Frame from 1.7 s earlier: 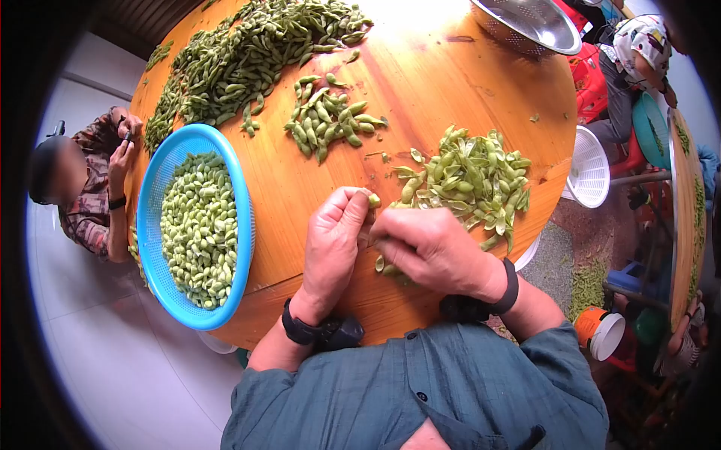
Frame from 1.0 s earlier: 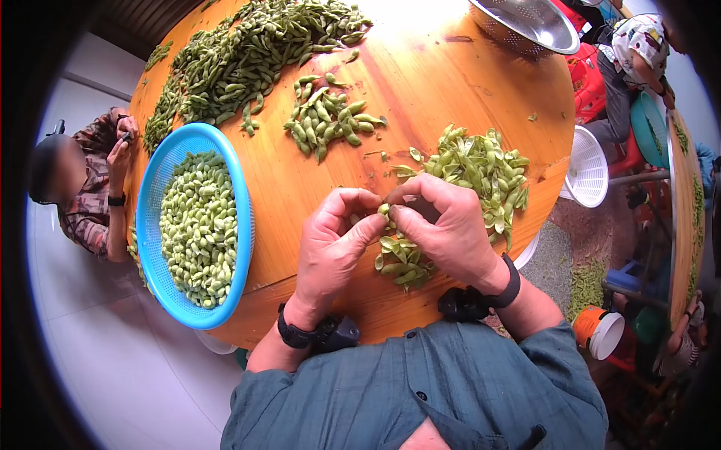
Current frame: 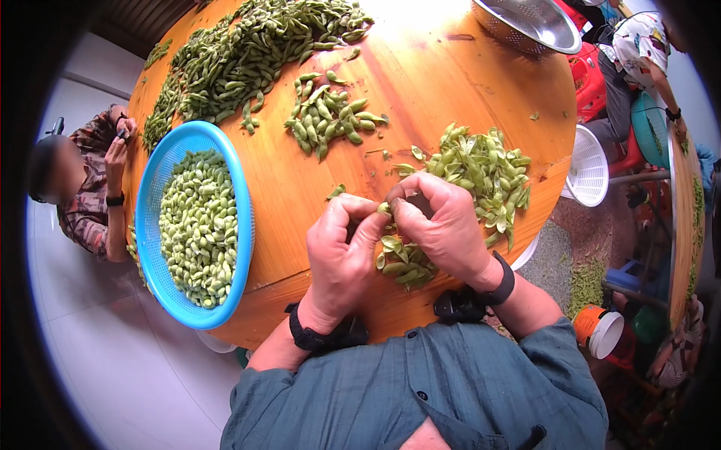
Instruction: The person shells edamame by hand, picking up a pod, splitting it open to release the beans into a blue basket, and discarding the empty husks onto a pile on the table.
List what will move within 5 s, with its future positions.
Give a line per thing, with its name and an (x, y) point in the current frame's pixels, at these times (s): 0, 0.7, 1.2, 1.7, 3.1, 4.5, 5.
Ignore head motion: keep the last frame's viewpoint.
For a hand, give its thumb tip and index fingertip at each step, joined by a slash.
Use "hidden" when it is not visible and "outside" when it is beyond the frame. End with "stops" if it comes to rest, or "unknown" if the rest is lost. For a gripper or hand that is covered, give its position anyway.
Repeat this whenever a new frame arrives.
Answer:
green edamame pod: (384, 209) (386, 222) (379, 233) hidden hidden hidden hidden
green edamame pod: hidden hidden hidden hidden (352, 185) (375, 212) (379, 216)
small dark knife: hidden (426, 238) (418, 240) hidden (377, 204) hidden hidden
left hand: (385, 215)/(374, 213) (372, 217)/(383, 230) (368, 227)/(376, 237) (193, 260)/(186, 251) (343, 196)/(345, 189) (369, 222)/(365, 221) (379, 232)/(368, 222)
right hand: (397, 205)/(392, 205) (392, 236)/(398, 225) (390, 234)/(395, 230) (392, 230)/(381, 208) (381, 202)/(366, 197) (391, 210)/(384, 205) (394, 220)/(390, 218)

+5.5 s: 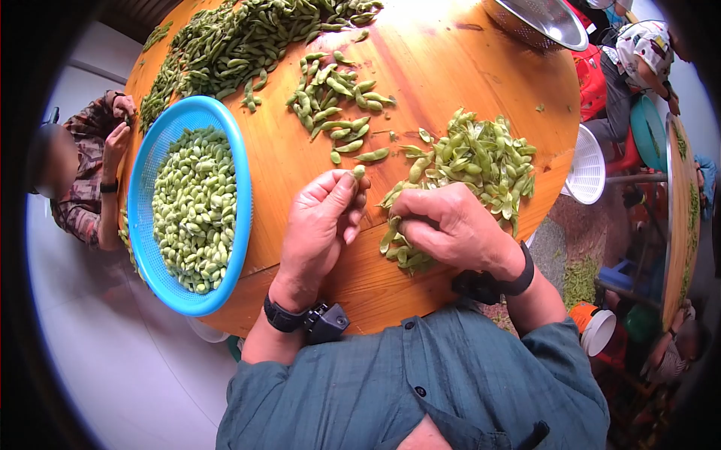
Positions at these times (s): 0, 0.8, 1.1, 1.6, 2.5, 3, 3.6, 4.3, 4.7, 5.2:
green edamame pod: (358, 173) (388, 197) (392, 198) hidden hidden hidden hidden hidden hidden hidden
green edamame pod: (373, 155) (373, 155) (373, 155) (373, 155) (395, 197) (393, 204) (388, 195) (384, 202) (392, 202) (394, 199)
left hand: (347, 177)/(366, 181) (382, 194)/(397, 199) (391, 206)/(401, 198) (369, 167)/(367, 162) (387, 205)/(385, 202) (373, 203)/(378, 201) (386, 199)/(380, 193) (366, 178)/(376, 191) (379, 190)/(388, 202) (387, 196)/(390, 204)
right hand: (406, 225)/(403, 220) (394, 208)/(402, 204) (402, 200)/(402, 194) (434, 213)/(433, 201) (413, 197)/(407, 188) (410, 208)/(401, 202) (407, 195)/(403, 193) (395, 203)/(403, 203) (399, 201)/(399, 193) (401, 201)/(404, 200)

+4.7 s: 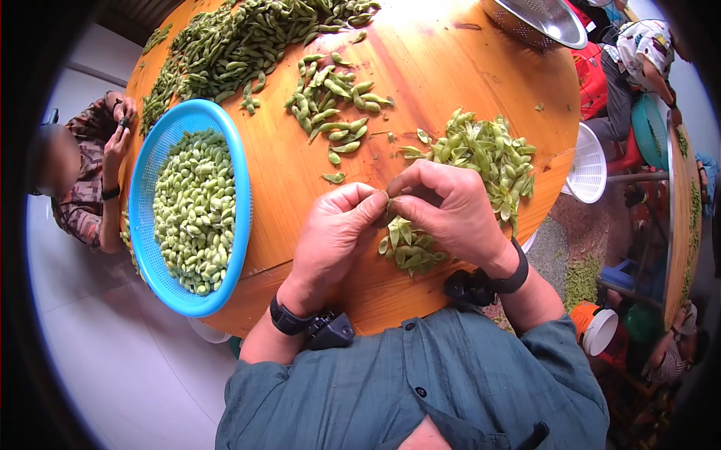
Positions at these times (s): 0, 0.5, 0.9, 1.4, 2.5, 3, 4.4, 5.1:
small dark knife: hidden hidden hidden (436, 239) (453, 249) hidden hidden hidden
left hand: (376, 191)/(385, 203) (384, 197)/(388, 205) (394, 214)/(386, 205) (384, 197)/(387, 197) (381, 209)/(389, 212) (390, 211)/(397, 214) (217, 221)/(210, 200) (340, 168)/(336, 161)
right hand: (396, 202)/(396, 194) (398, 202)/(401, 201) (404, 192)/(409, 189) (401, 186)/(405, 188) (416, 212)/(419, 207) (400, 234)/(406, 211) (418, 215)/(421, 212) (425, 198)/(412, 187)

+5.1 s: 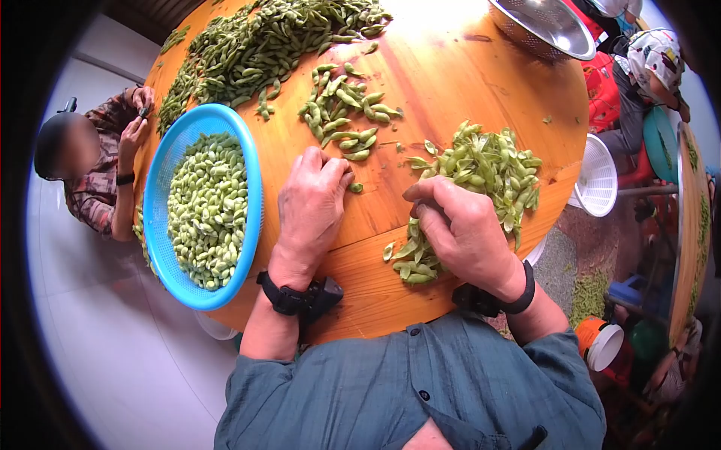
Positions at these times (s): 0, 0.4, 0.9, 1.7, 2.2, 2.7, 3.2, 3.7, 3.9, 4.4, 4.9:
green edamame pod: (357, 155) (357, 155) (358, 159) (396, 207) (398, 213) (396, 213) (386, 214) (398, 212) (399, 209) hidden hidden
green edamame pod: hidden hidden hidden (364, 140) (364, 140) (364, 140) (364, 140) (364, 140) (364, 140) (368, 139) (363, 166)
left hand: (348, 176)/(344, 168) (405, 218)/(403, 207) (361, 169)/(357, 153) (393, 217)/(386, 211) (390, 212)/(388, 210) (391, 215)/(384, 210) (373, 190)/(388, 205) (388, 200)/(394, 215) (389, 204)/(395, 222) (367, 152)/(371, 145) (362, 153)/(365, 164)
right hand: (426, 207)/(414, 196) (434, 201)/(426, 192) (430, 205)/(421, 197) (411, 210)/(406, 201) (413, 209)/(415, 210) (411, 212)/(406, 213) (410, 218)/(411, 216) (398, 223)/(409, 210) (404, 217)/(415, 210) (414, 230)/(412, 211) (434, 196)/(422, 183)

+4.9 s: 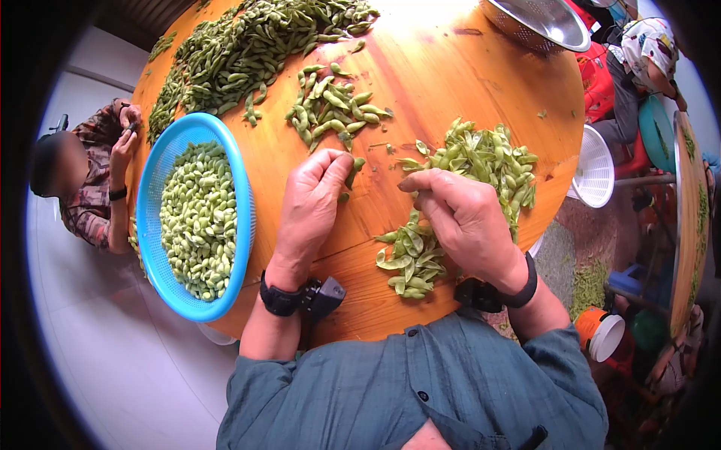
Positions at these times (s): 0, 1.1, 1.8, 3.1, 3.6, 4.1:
green edamame pod: (353, 171) (393, 205) (388, 218) (382, 213) (384, 207) (375, 209)
left hand: (351, 157)/(355, 168) (389, 215)/(384, 212) (375, 215)/(383, 219) (373, 193)/(384, 208) (375, 210)/(368, 204) (373, 211)/(365, 207)
right hand: (427, 199)/(414, 186) (407, 206)/(403, 195) (405, 212)/(402, 209) (406, 209)/(405, 211) (404, 205)/(407, 208) (398, 209)/(404, 211)

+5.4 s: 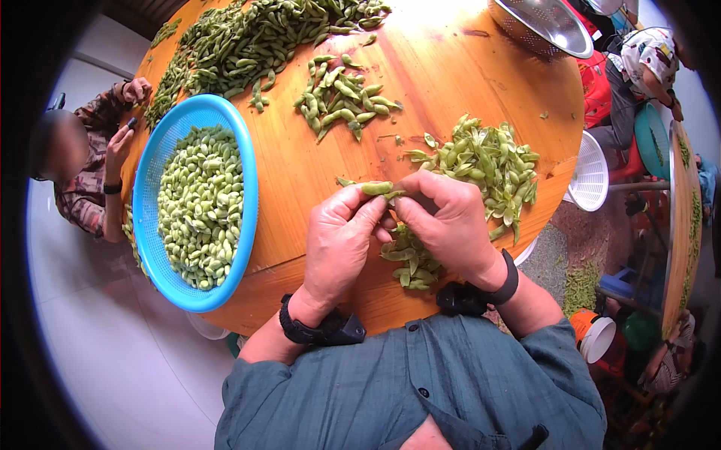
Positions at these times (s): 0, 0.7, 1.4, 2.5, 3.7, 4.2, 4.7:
green edamame pod: (381, 190) (387, 193) (389, 207) hidden hidden hidden hidden
left hand: (381, 199)/(392, 189) (379, 199)/(381, 197) (378, 210)/(380, 202) (362, 210)/(364, 198) (198, 230)/(192, 201) (334, 140)/(330, 116) (332, 151)/(335, 147)
right hand: (401, 200)/(402, 196) (401, 210)/(407, 207) (399, 213)/(400, 214) (433, 195)/(443, 200) (419, 217)/(406, 208) (417, 218)/(408, 205) (415, 195)/(405, 184)

